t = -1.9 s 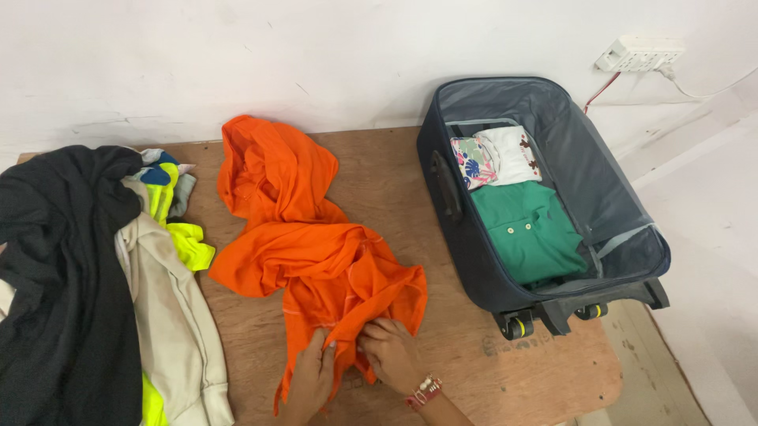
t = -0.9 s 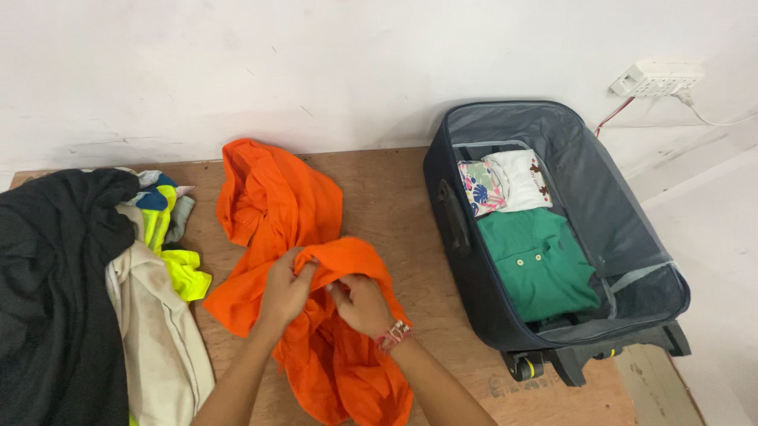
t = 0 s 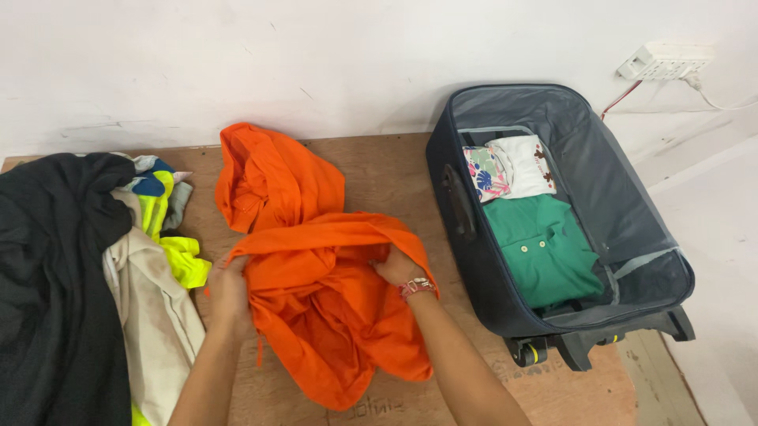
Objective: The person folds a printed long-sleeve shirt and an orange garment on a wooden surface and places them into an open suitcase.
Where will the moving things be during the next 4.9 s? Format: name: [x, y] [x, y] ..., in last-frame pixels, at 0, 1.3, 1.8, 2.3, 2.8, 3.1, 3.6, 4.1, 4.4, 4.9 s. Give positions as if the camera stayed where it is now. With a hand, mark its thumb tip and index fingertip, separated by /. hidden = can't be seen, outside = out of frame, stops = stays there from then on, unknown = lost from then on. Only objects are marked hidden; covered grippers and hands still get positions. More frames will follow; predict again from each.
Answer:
orange garment: [317, 263] [315, 266] [321, 269] [313, 261] [320, 276] [326, 266] [325, 270] [325, 287] [326, 281] [327, 287]
left hand: [248, 255]/[256, 245] [301, 335]/[303, 324] [315, 286]/[267, 247] [297, 251]/[291, 260] [259, 243]/[264, 239] [303, 266]/[303, 260] [287, 274]/[294, 268] [227, 255]/[220, 246] [336, 314]/[326, 291] [298, 355]/[285, 358]
right hand: [369, 255]/[381, 233] [351, 252]/[346, 205] [335, 292]/[343, 276] [325, 285]/[318, 281] [381, 280]/[381, 281] [326, 306]/[325, 303] [328, 273]/[342, 270] [372, 266]/[383, 279] [372, 256]/[387, 271] [400, 216]/[405, 226]

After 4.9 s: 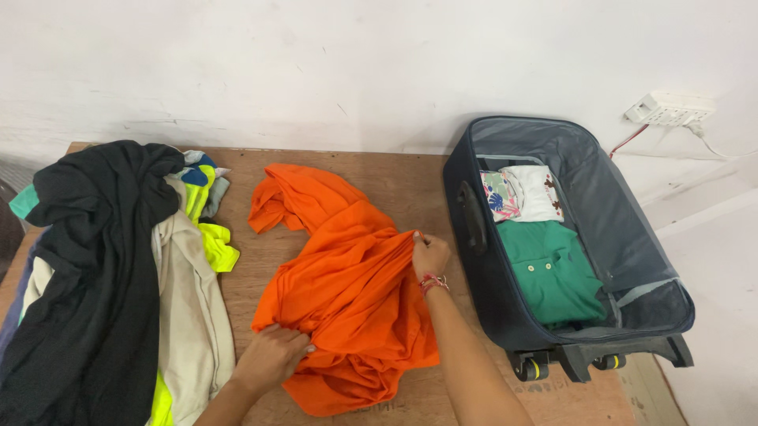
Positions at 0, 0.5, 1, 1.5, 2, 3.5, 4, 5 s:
orange garment: [343, 290] [344, 285] [351, 297] [361, 293] [367, 293] [347, 284] [356, 287] [358, 287]
left hand: [311, 349]/[299, 351] [336, 302]/[320, 286] [303, 235]/[303, 234] [384, 326]/[383, 337] [430, 393]/[429, 378] [363, 369]/[360, 367] [352, 350]/[340, 334] [404, 414]/[397, 407]
right hand: [416, 231]/[420, 242] [354, 281]/[372, 262] [383, 324]/[390, 329] [344, 291]/[344, 283] [345, 296]/[343, 282] [359, 317]/[350, 301] [372, 288]/[372, 281] [341, 303]/[343, 299]

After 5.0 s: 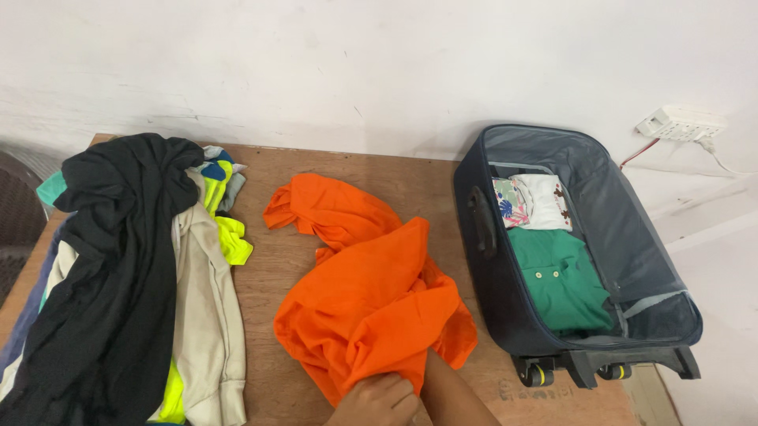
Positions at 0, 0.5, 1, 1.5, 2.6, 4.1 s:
left hand: [409, 412]/[403, 405] [295, 299]/[288, 297] [328, 294]/[317, 271] [309, 260]/[308, 256] [368, 251]/[362, 256] [376, 278]/[366, 245]
right hand: [349, 302]/[351, 298] [385, 306]/[388, 309] [419, 279]/[416, 276] [422, 269]/[429, 263] [360, 238]/[361, 221] [410, 256]/[403, 255]

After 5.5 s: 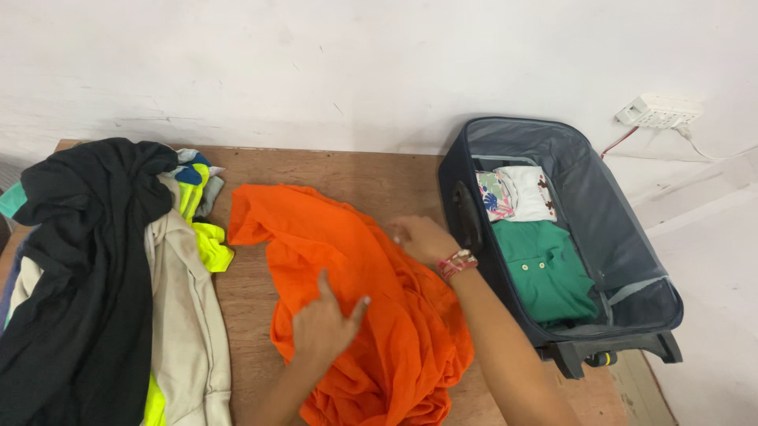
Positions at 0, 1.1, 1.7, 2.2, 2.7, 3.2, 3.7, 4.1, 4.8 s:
orange garment: [361, 296] [330, 299] [332, 297] [326, 300] [319, 288] [338, 304] [351, 325] [342, 320] [330, 306]
left hand: [363, 302]/[319, 276] [338, 344]/[326, 329] [248, 268]/[241, 246] [362, 406]/[354, 383] [377, 325]/[353, 298] [337, 250]/[337, 251] [419, 398]/[412, 396] [293, 258]/[292, 278] [262, 260]/[245, 247]
right hand: [395, 240]/[387, 223] [407, 299]/[418, 279] [408, 270]/[424, 246] [436, 261]/[439, 266] [398, 306]/[437, 256] [423, 308]/[430, 292] [373, 306]/[373, 296] [387, 304]/[387, 294] [437, 258]/[422, 249]

